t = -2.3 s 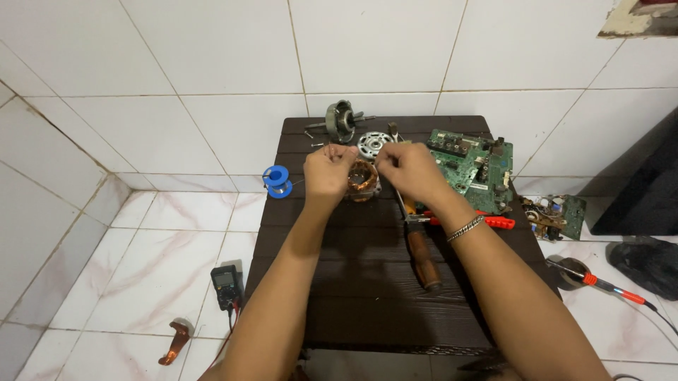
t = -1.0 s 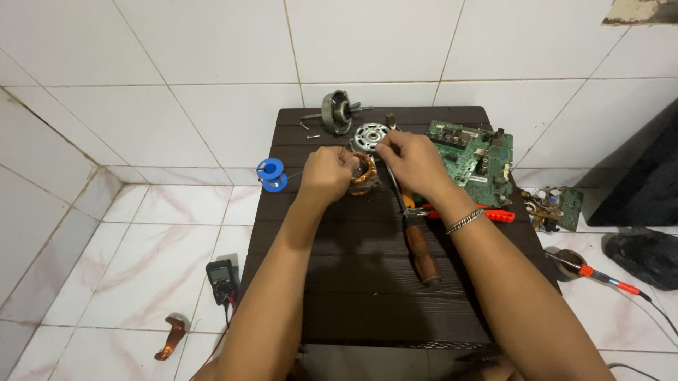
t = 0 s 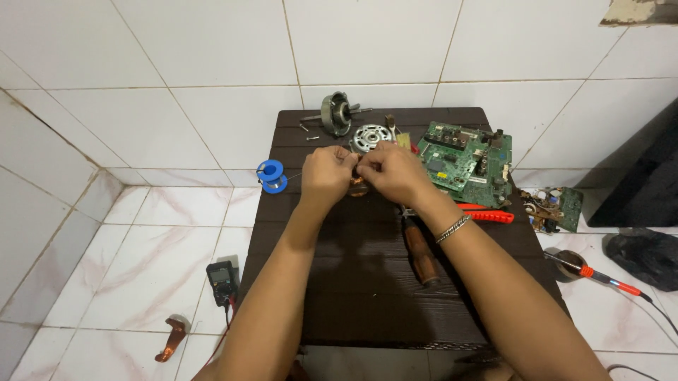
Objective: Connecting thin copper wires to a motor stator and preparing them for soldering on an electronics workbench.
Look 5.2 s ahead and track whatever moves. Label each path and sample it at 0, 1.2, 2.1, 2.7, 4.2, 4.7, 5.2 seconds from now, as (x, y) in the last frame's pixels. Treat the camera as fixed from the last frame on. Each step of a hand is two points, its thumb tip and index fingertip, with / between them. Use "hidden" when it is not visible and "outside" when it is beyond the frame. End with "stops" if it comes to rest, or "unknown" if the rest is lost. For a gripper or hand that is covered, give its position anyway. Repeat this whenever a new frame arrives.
thin copper wire: (358, 162) (351, 157) (368, 154) (368, 157) (377, 151) hidden hidden
left hand: (353, 159)/(349, 166) (340, 147)/(342, 156) (347, 158)/(347, 167) (350, 165)/(351, 171) (341, 133)/(337, 151) (346, 138)/(334, 163) (351, 144)/(342, 164)
right hand: (364, 171)/(366, 172) (361, 163)/(363, 171) (389, 149)/(388, 158) (385, 151)/(385, 160) (456, 139)/(457, 151) outside (393, 193)/(411, 179)

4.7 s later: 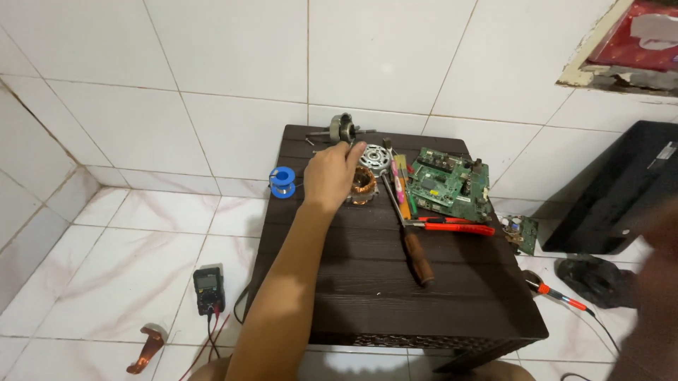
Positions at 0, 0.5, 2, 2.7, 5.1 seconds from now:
thin copper wire: hidden hidden (386, 188) hidden (487, 151)
left hand: (362, 146)/(347, 168) (366, 152)/(354, 169) (358, 174)/(358, 162) (372, 191)/(372, 187) (379, 204)/(375, 197)
right hand: (655, 202)/(634, 212) (403, 195)/(419, 185) (412, 168)/(401, 187) (418, 165)/(407, 182) unknown

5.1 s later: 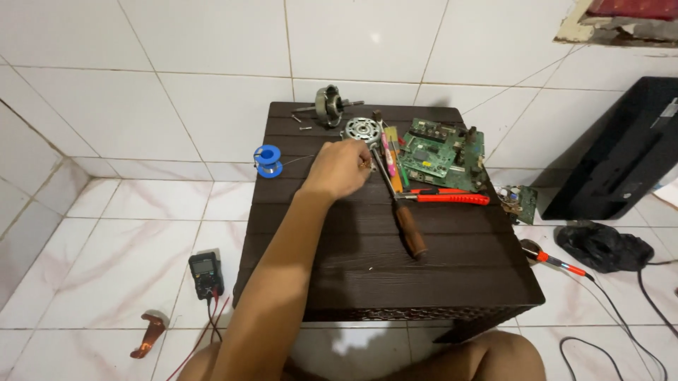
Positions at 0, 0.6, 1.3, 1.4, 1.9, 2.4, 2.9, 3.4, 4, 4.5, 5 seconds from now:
thin copper wire: (477, 106) (406, 98) (315, 88) (313, 80) (360, 102) (356, 130) (359, 138) (378, 109) (366, 107) (358, 114) (351, 116)
left hand: (368, 169)/(364, 163) (358, 123)/(358, 138) (293, 91)/(307, 82) (293, 92)/(308, 84) (348, 89)/(364, 91) (335, 94)/(352, 104) (321, 102)/(338, 118) (371, 114)/(374, 134) (366, 104)/(364, 102) (352, 100)/(366, 127) (350, 110)/(355, 134)

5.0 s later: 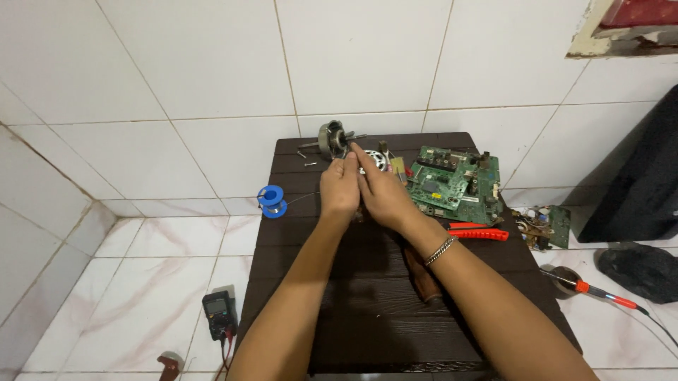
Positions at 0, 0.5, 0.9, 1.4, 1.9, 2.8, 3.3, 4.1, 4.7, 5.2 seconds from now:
thin copper wire: (354, 161) (359, 170) (371, 154) (372, 154) (352, 165) (372, 166) (367, 172) (378, 177) (379, 178) (376, 203)
left hand: (352, 155)/(360, 177) (316, 154)/(333, 166) (335, 150)/(353, 166) (345, 152)/(360, 177) (332, 148)/(358, 154) (364, 164)/(364, 171) (359, 167)/(359, 172) (359, 189)/(358, 193) (362, 192)/(361, 197) (362, 196)/(364, 199)
right hand: (361, 180)/(353, 145) (371, 180)/(363, 172) (400, 161)/(393, 154) (394, 151)/(392, 145) (359, 177)/(355, 169) (380, 174)/(376, 168) (376, 182)/(372, 178) (394, 170)/(391, 171) (394, 174)/(390, 178) (386, 207)/(392, 211)

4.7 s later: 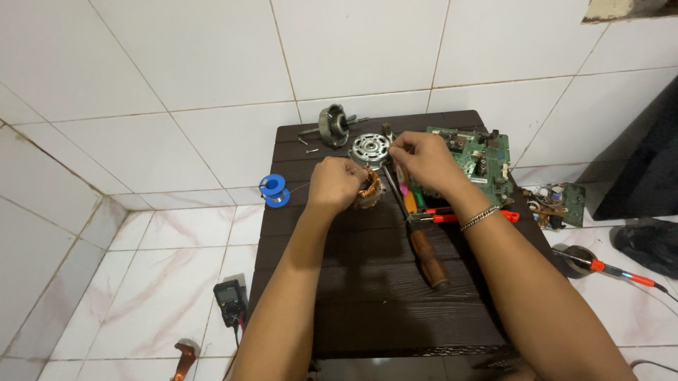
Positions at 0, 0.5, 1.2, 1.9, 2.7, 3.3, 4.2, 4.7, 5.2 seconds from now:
thin copper wire: (379, 162) (378, 188) (368, 151) (356, 146) (361, 163) (372, 157) (467, 102) (376, 172) (381, 177)
left hand: (363, 177)/(362, 182) (363, 181)/(365, 184) (346, 134)/(358, 153) (348, 145)/(345, 156) (352, 165)/(352, 165) (354, 166)/(353, 169) (351, 153)/(348, 163) (362, 179)/(364, 176) (368, 200)/(370, 190)
right hand: (394, 156)/(390, 161) (387, 192)/(394, 195) (420, 139)/(415, 150) (526, 94)/(557, 90) (630, 72)/(614, 50) (405, 175)/(389, 145) outside/(637, 2) unknown

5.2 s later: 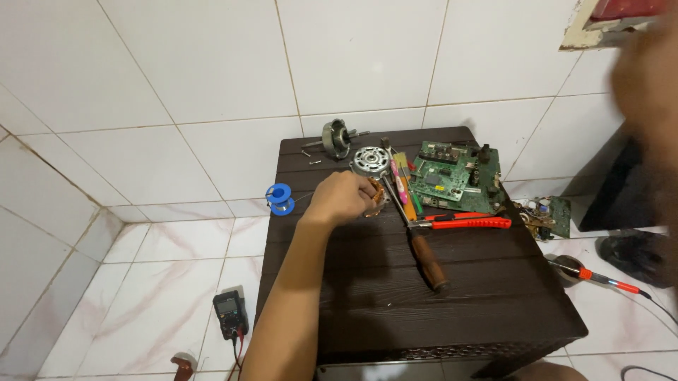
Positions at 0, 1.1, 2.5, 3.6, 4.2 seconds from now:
thin copper wire: (381, 186) (385, 188) (383, 196) (390, 185) (389, 174)
left hand: (370, 207)/(371, 199) (375, 207)/(376, 203) (376, 197)/(377, 200) (374, 190)/(375, 193) (381, 173)/(385, 181)
right hand: (616, 52)/(638, 67) (391, 186)/(391, 192) (389, 206)/(383, 186) (404, 193)/(400, 186) (397, 174)/(393, 170)

